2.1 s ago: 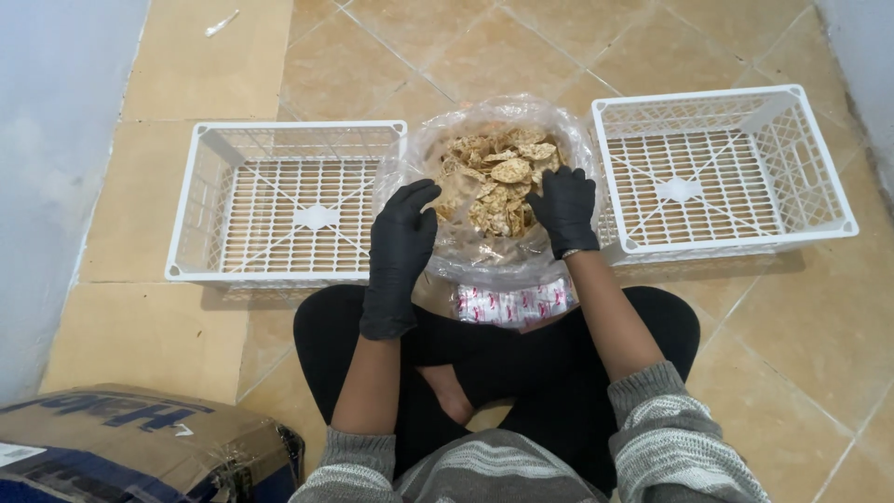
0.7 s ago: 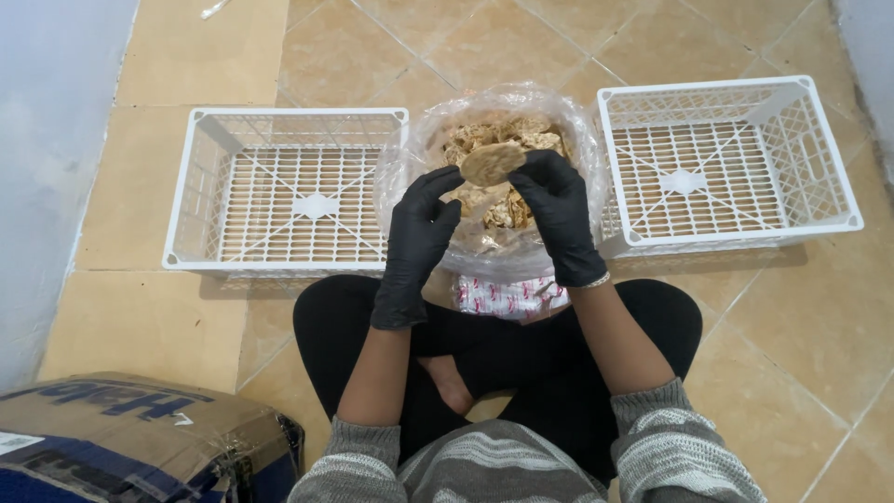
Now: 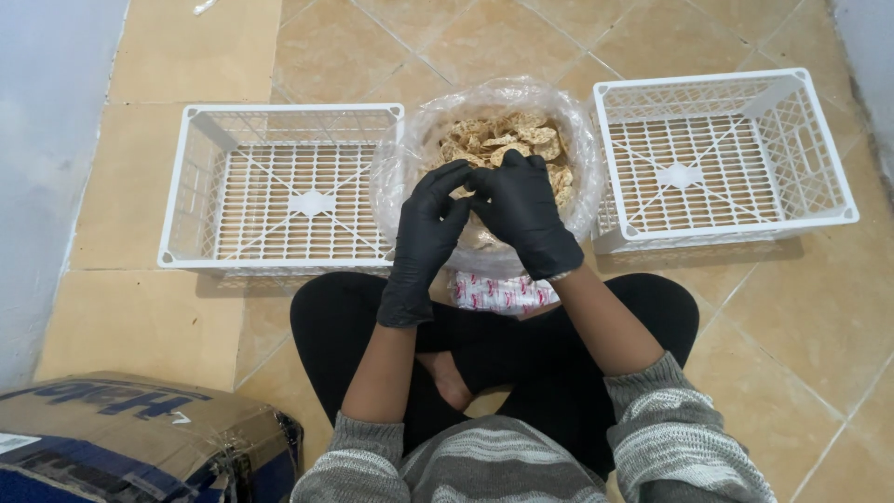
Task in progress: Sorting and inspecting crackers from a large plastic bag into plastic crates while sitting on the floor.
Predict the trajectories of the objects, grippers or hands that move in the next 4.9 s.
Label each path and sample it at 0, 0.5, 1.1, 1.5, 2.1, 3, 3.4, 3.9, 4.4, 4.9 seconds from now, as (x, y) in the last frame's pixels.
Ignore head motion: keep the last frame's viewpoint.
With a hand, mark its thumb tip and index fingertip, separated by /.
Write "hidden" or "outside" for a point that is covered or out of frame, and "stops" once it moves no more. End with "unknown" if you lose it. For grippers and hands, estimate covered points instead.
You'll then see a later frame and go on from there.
small clear plastic pouch: (464, 198) (472, 189) (474, 198) (510, 188) (506, 193) (495, 196) (495, 209) (487, 219) (483, 218) (476, 224)
stack of round crackers: (464, 190) (469, 196) (474, 203) (516, 179) (520, 192) (495, 196) (489, 210) (479, 226) (476, 224) (470, 229)
left hand: (464, 200)/(468, 169) (475, 202)/(479, 171) (408, 198)/(412, 178) (464, 205)/(486, 200) (468, 201)/(454, 176) (471, 199)/(446, 176) (470, 197)/(445, 176) (471, 205)/(435, 187) (469, 205)/(433, 180) (463, 206)/(429, 185)
right hand: (476, 204)/(471, 191) (479, 216)/(478, 200) (497, 192)/(495, 174) (540, 166)/(544, 149) (544, 177)/(546, 165) (511, 186)/(518, 172) (505, 204)/(514, 189) (493, 222)/(499, 207) (490, 218)/(495, 203) (484, 223)/(488, 214)

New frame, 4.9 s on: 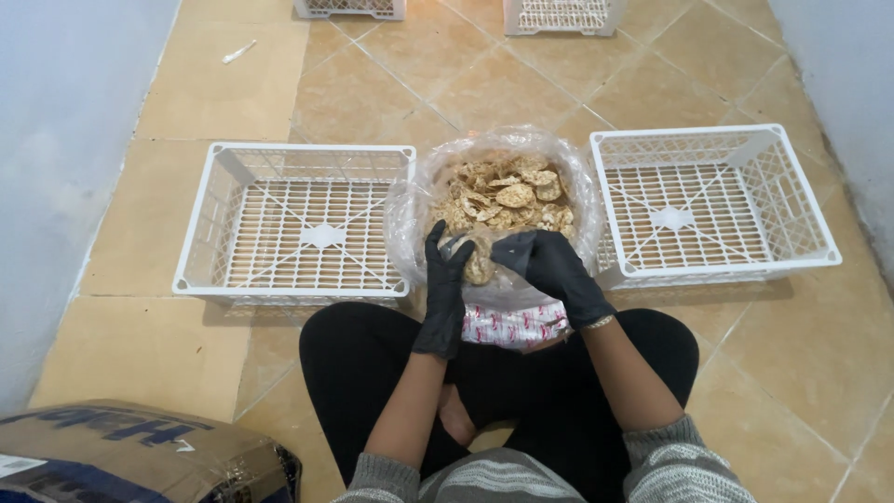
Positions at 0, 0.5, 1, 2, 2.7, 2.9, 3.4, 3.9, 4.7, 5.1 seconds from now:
small clear plastic pouch: (483, 257) (472, 255) (469, 251) (480, 243) (491, 232) (496, 232) (515, 227) (473, 243) (482, 256) (465, 209)
stack of round crackers: (478, 261) (468, 261) (462, 254) (470, 247) (480, 233) (485, 232) (514, 232) (472, 239) (478, 253) (465, 214)
left hand: (471, 240)/(439, 220) (467, 240)/(428, 221) (458, 235)/(433, 216) (454, 234)/(430, 221) (442, 228)/(445, 215) (458, 235)/(452, 212) (455, 236)/(432, 216) (485, 264)/(454, 232) (452, 255)/(446, 249) (456, 163)/(448, 169)
right hand: (492, 256)/(495, 248) (480, 255)/(489, 244) (490, 232)/(478, 238) (491, 236)/(491, 228) (532, 205)/(507, 207) (552, 202)/(527, 196) (518, 206)/(509, 200) (487, 278)/(484, 275) (530, 258)/(520, 245) (555, 212)/(550, 208)

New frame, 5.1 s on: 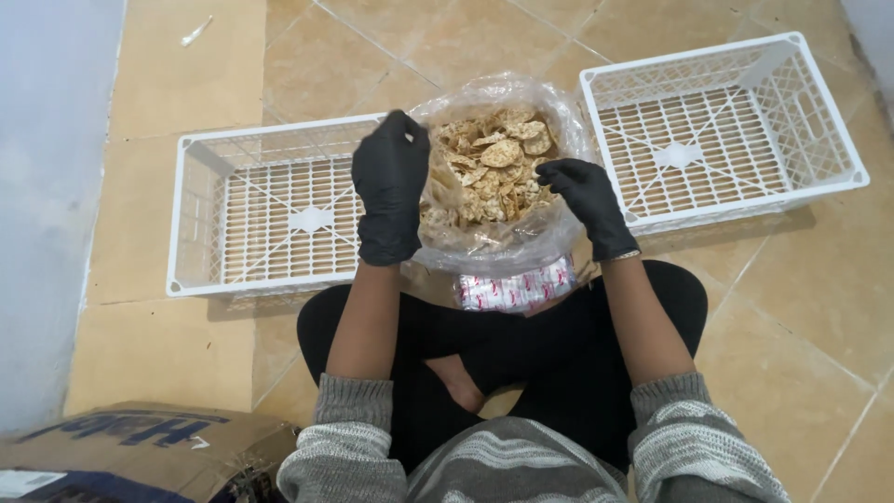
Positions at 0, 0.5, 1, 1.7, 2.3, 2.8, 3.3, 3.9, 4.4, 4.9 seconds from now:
small clear plastic pouch: (441, 182) (458, 210) (458, 211) (459, 214) (447, 217) (455, 215) (460, 210) (459, 219) (457, 221) (451, 220)
stack of round crackers: (441, 187) hidden hidden hidden hidden (437, 198) (443, 190) (438, 203) (436, 212) (429, 207)
round cracker: (536, 141) (536, 141) (520, 148) (479, 222) (470, 224) (468, 222) (474, 218) (476, 231) (469, 220) (461, 226)
left hand: (424, 133)/(417, 140) (462, 212)/(456, 208) (437, 205)/(435, 199) (438, 219)/(435, 200) (457, 236)/(458, 215) (480, 262)/(482, 242) (422, 245)/(431, 239) (447, 208)/(448, 197) (407, 209)/(436, 191) (400, 207)/(431, 189)
right hand: (542, 172)/(537, 167) (505, 150)/(523, 149) (498, 160)/(511, 151) (481, 229)/(483, 220) (480, 232)/(478, 232) (484, 241)/(485, 243) (495, 255)/(492, 251) (507, 282)/(502, 259) (499, 256)/(512, 252) (483, 258)/(500, 252)

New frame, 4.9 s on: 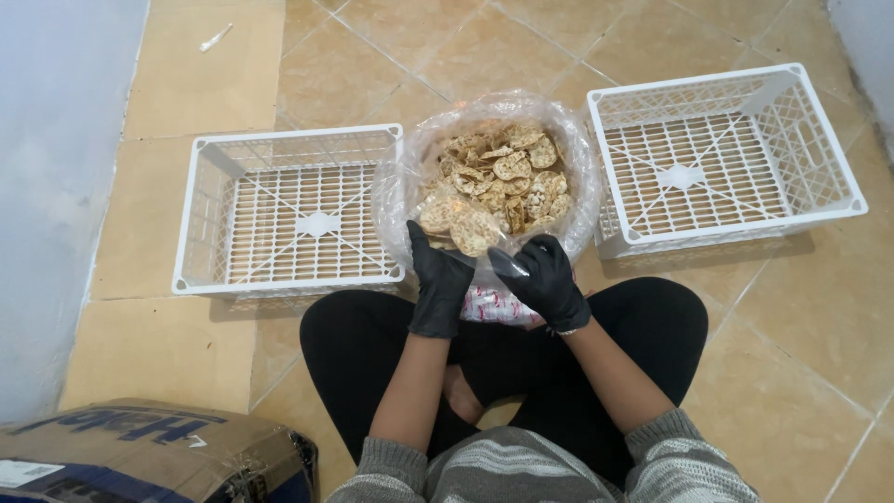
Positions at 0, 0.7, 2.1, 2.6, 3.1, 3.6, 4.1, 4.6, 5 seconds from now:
small clear plastic pouch: (462, 228) (451, 234) (421, 212) (404, 211) (427, 211) (431, 212) (425, 211) (434, 214) (444, 213)
stack of round crackers: (441, 214) (430, 215) (406, 186) (391, 188) (417, 183) (421, 184) (414, 185) (426, 190) (437, 190)
round cracker: (475, 233) (468, 250) (429, 225) (412, 225) (429, 227) (434, 228) (430, 227) (440, 227) (449, 227)
left hand: (411, 214)/(443, 198) (408, 209)/(440, 197) (411, 205)/(432, 194) (386, 205)/(416, 193) (414, 211)/(434, 199) (422, 209)/(437, 198) (419, 209)/(433, 197) (430, 211)/(445, 200) (442, 217)/(460, 206)
right hand: (494, 266)/(512, 261) (493, 266)/(496, 264) (556, 192)/(552, 177) (541, 204)/(549, 191) (497, 190)/(505, 167) (519, 191)/(518, 182) (536, 173)/(540, 166) (527, 159)/(520, 133) (533, 150)/(532, 143)

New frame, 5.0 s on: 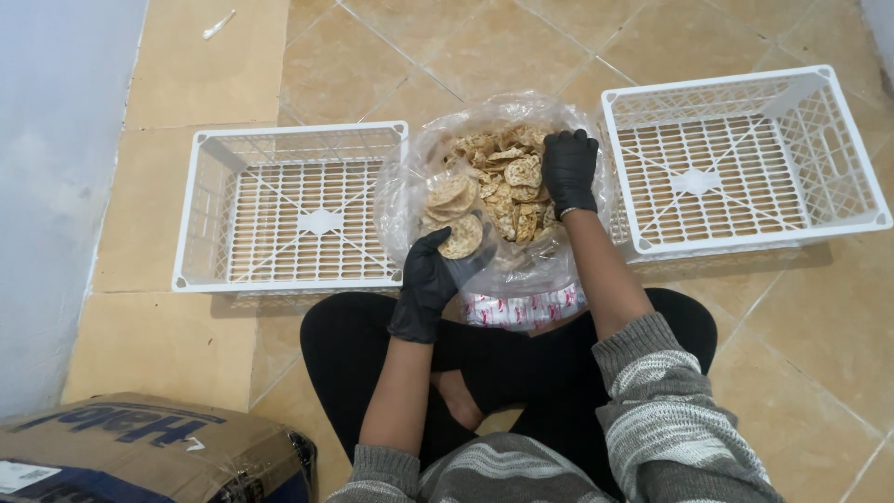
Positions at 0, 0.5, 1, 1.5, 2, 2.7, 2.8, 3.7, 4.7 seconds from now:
small clear plastic pouch: (455, 221) (451, 230) (439, 232) (444, 216) (445, 207) (438, 202) (440, 200) (450, 206) (487, 209)
stack of round crackers: (448, 197) (453, 195) (449, 198) (434, 191) (432, 188) (418, 186) (419, 184) (428, 194) hidden
round cracker: (460, 236) (450, 244) (437, 246) (452, 233) (452, 217) (451, 211) (452, 209) (456, 214) hidden
round cracker: hidden hidden hidden (542, 152) (536, 174) (535, 228) (527, 230) (534, 215) (514, 221)
left hand: (453, 226)/(472, 214) (451, 233)/(468, 216) (451, 240)/(456, 225) (455, 240)/(451, 225) (453, 226)/(440, 208) (455, 223)/(439, 206) (456, 219)/(439, 202) (466, 226)/(456, 217) (481, 226)/(474, 207)
right hand: (549, 152)/(548, 145) (534, 154)/(531, 144) (541, 154)/(539, 140) (562, 142)/(557, 122) (534, 170)/(537, 159) (543, 213)/(554, 201) (536, 213)/(547, 203) (536, 208)/(542, 198) (525, 215)/(534, 187)

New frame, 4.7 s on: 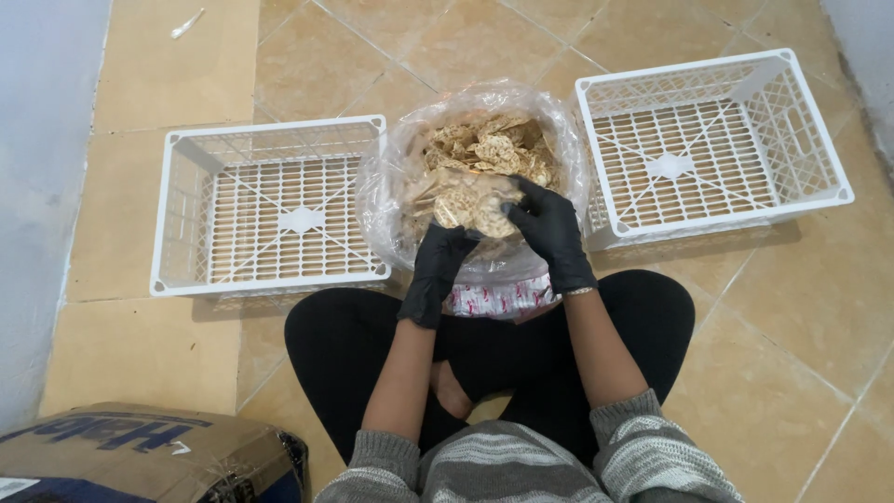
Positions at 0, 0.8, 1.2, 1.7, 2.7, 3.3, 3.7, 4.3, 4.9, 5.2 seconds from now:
small clear plastic pouch: (468, 203) (461, 214) (458, 211) (460, 215) (473, 211) (487, 212) (485, 210) (459, 221) (462, 214) (458, 206)
left hand: (463, 220)/(456, 202) (482, 248)/(491, 250) (469, 246)/(464, 252) (438, 240)/(443, 191) (452, 226)/(451, 201) (442, 216)/(412, 189) (480, 228)/(439, 194) (446, 224)/(441, 206) (445, 199)/(443, 196) (437, 191)/(434, 183)
right hand: (505, 206)/(513, 179) (498, 229)/(504, 234) (484, 219)/(499, 218) (483, 212)/(491, 205) (515, 193)/(501, 196) (522, 187)/(512, 185) (532, 189)/(530, 187) (471, 207)/(480, 214) (542, 172)/(542, 160) (535, 166)/(528, 160)

